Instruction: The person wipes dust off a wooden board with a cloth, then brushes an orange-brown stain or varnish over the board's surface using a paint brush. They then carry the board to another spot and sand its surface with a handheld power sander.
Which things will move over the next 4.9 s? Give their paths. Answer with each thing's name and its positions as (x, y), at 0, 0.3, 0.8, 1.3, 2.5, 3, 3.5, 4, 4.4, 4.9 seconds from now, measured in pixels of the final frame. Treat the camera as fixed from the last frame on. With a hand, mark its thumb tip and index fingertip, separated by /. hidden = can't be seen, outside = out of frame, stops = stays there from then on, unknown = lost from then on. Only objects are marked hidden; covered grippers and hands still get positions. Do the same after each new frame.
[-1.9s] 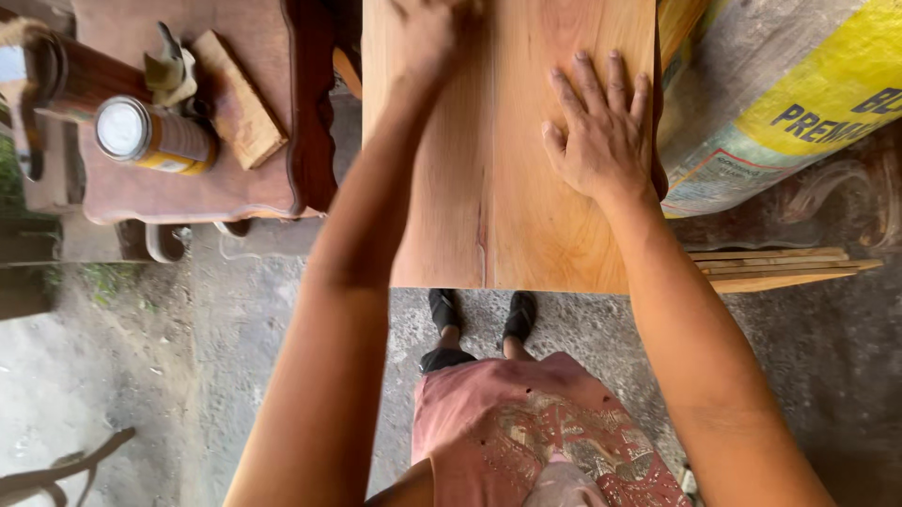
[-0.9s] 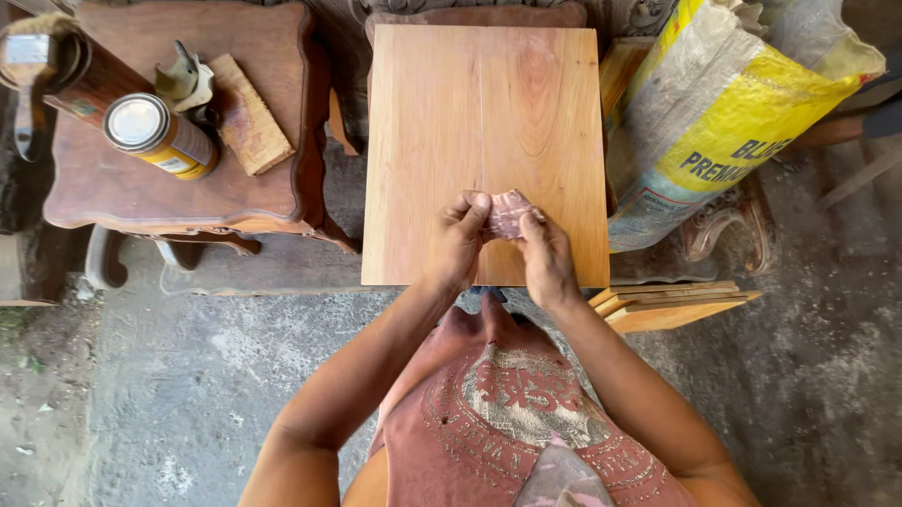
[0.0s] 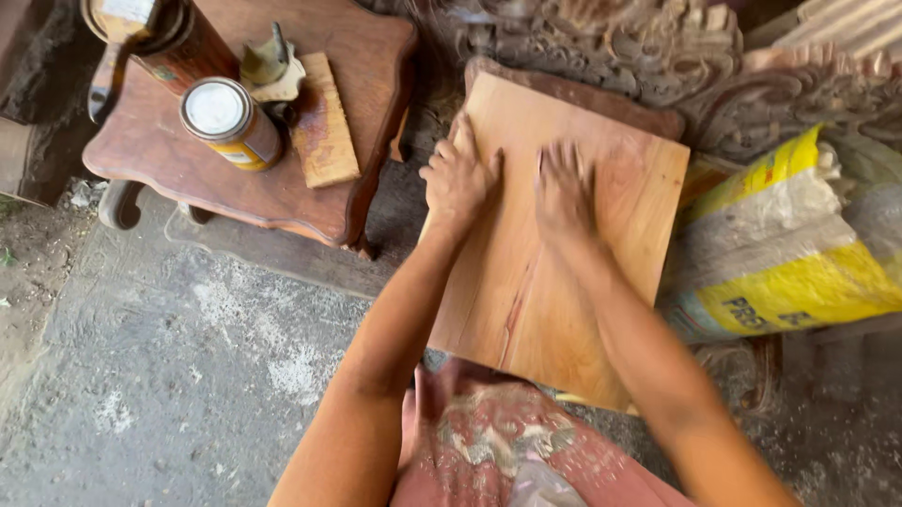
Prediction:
small piece of sandpaper: hidden hidden hidden (574, 158) (601, 148) (611, 145) (620, 142) (627, 131) (632, 121) (640, 167)
right hand: (535, 153)/(539, 125) (541, 151)/(548, 119) (568, 88)/(573, 75) (537, 147)/(541, 123) (564, 150)/(574, 127) (570, 155)/(572, 131) (589, 148)/(597, 122) (611, 155)/(607, 126) (610, 133)/(611, 116) (611, 147)/(610, 131)

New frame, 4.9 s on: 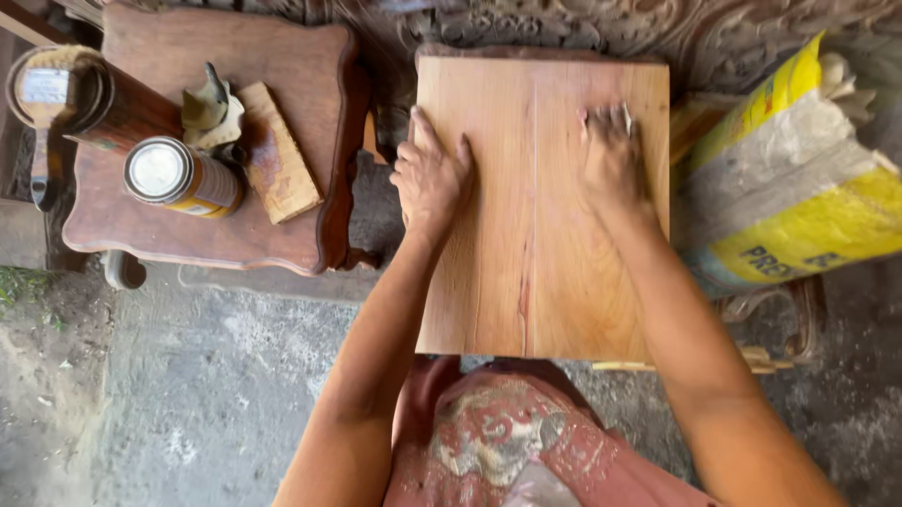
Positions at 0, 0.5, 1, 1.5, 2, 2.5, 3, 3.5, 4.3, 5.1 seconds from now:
small piece of sandpaper: (620, 120) (633, 45) (625, 108) (604, 64) (582, 86) (540, 72) (511, 93) (521, 182) (538, 336) (637, 293)
left hand: (462, 140)/(409, 112) (461, 136)/(409, 107) (464, 135)/(411, 107) (464, 139)/(412, 109) (467, 139)/(414, 111) (467, 139)/(415, 110) (468, 139)/(416, 111) (440, 141)/(413, 118) (499, 301)/(494, 242) (401, 315)/(435, 298)
right hand: (584, 104)/(581, 85) (619, 76)/(616, 80) (619, 91)/(617, 81) (600, 61)/(593, 59) (575, 50)/(582, 53) (537, 74)/(535, 72) (517, 74)/(519, 76) (488, 38)/(489, 40) (530, 371)/(519, 354) (616, 313)/(617, 288)

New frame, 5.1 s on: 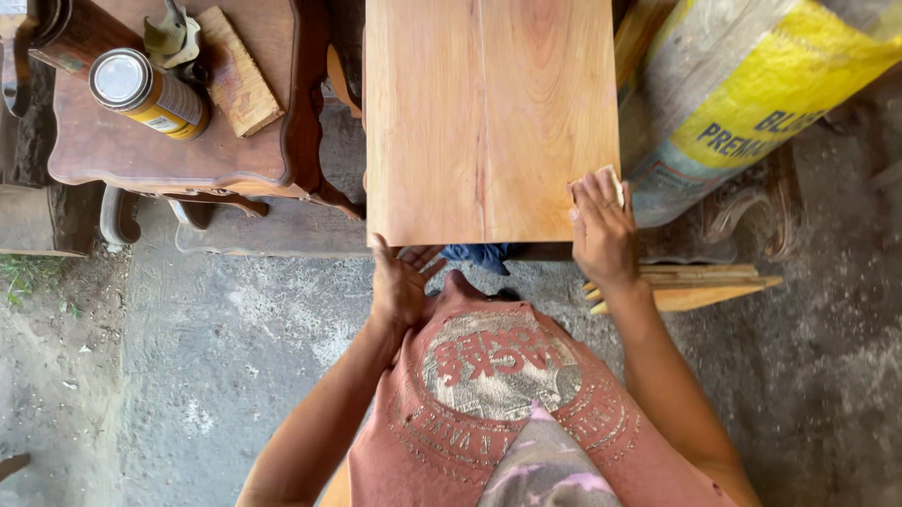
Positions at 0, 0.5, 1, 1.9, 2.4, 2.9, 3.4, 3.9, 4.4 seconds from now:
light wooden board: (490, 101) (474, 110) stops
small piece of sandpaper: (600, 184) (572, 192) (571, 153) (569, 87) (514, 194) (593, 37) (546, 39) (460, 115) outside
left hand: (377, 235)/(413, 224) (356, 162)/(307, 180) (406, 146)/(373, 125) (423, 104)/(393, 71) (428, 104)/(402, 73) (427, 105)/(398, 71) (426, 102)/(398, 69) (423, 106)/(398, 73) (410, 108)/(392, 85)
right hand: (582, 208)/(581, 184) (567, 206)/(553, 190) (520, 162)/(508, 157) (560, 128)/(546, 112) (534, 191)/(509, 181) (576, 83)/(564, 57) (529, 58)/(515, 32) (471, 89)/(453, 70) outside

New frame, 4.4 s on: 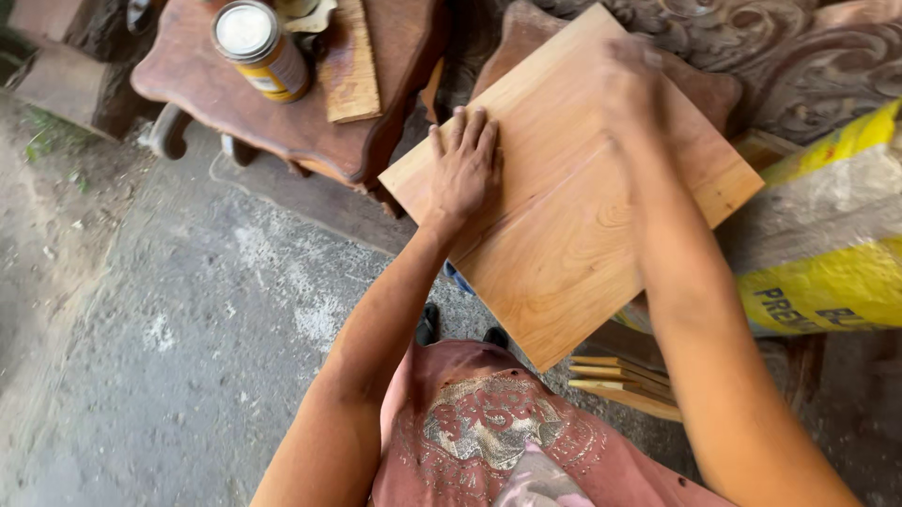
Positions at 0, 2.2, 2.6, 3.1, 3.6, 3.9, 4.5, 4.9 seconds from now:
light wooden board: (571, 183) (571, 183) (571, 183) (571, 183) (571, 183) (571, 183) (525, 203) (535, 191)
blue cloth: (458, 277) hidden (428, 402) (568, 327) (748, 231) (847, 288) outside (473, 336)
left hand: (498, 150)/(490, 121) (371, 309)/(366, 295) (301, 313)/(299, 304) (341, 321)/(338, 312) (338, 297)/(335, 287) (444, 260)/(446, 259) (451, 275)/(435, 292) (441, 251)/(438, 248)

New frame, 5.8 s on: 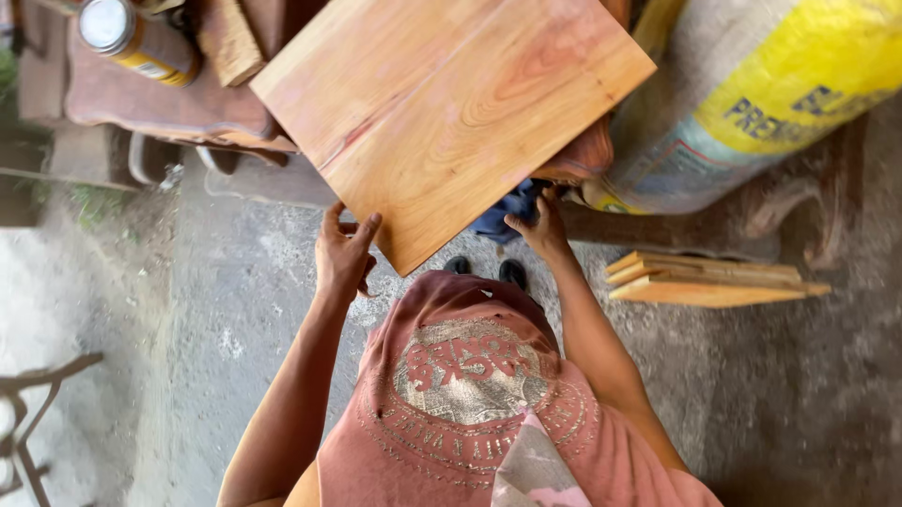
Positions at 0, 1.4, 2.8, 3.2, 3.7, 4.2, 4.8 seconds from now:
light wooden board: (451, 92) (472, 88) (456, 76) stops
blue cloth: (507, 214) hidden (817, 245) (848, 259) (898, 283) outside (749, 196)
left hand: (377, 216)/(348, 202) (324, 170)/(319, 175) (321, 173)/(310, 155) (335, 169)/(329, 151) (317, 197)/(312, 185) (426, 236)/(407, 186) (439, 255)/(466, 211)
right hand: (514, 202)/(538, 195) (636, 164)/(652, 151) (800, 220)/(817, 200) unknown

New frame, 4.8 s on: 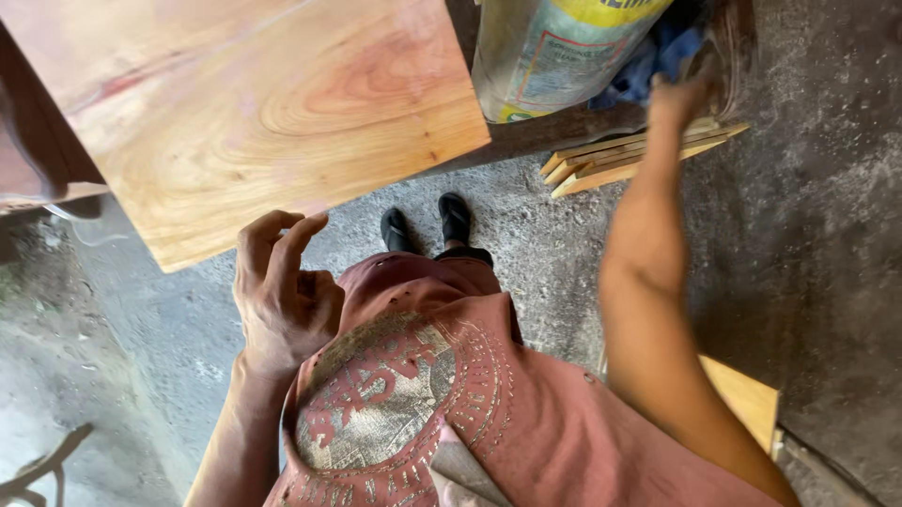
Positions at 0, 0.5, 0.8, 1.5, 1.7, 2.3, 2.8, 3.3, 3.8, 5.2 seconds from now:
small piece of sandpaper: hidden hidden (557, 103) outside outside outside outside outside hidden hidden
blue cloth: (651, 63) (655, 87) (655, 87) hidden hidden hidden hidden hidden hidden hidden
left hand: (312, 273)/(317, 217) (460, 260)/(449, 191) (325, 230)/(286, 187) (115, 289)/(88, 281) outside outside outside outside outside outside
right hand: (655, 47)/(728, 18) (433, 245)/(434, 227) (560, 116)/(569, 134) outside outside outside outside outside outside outside

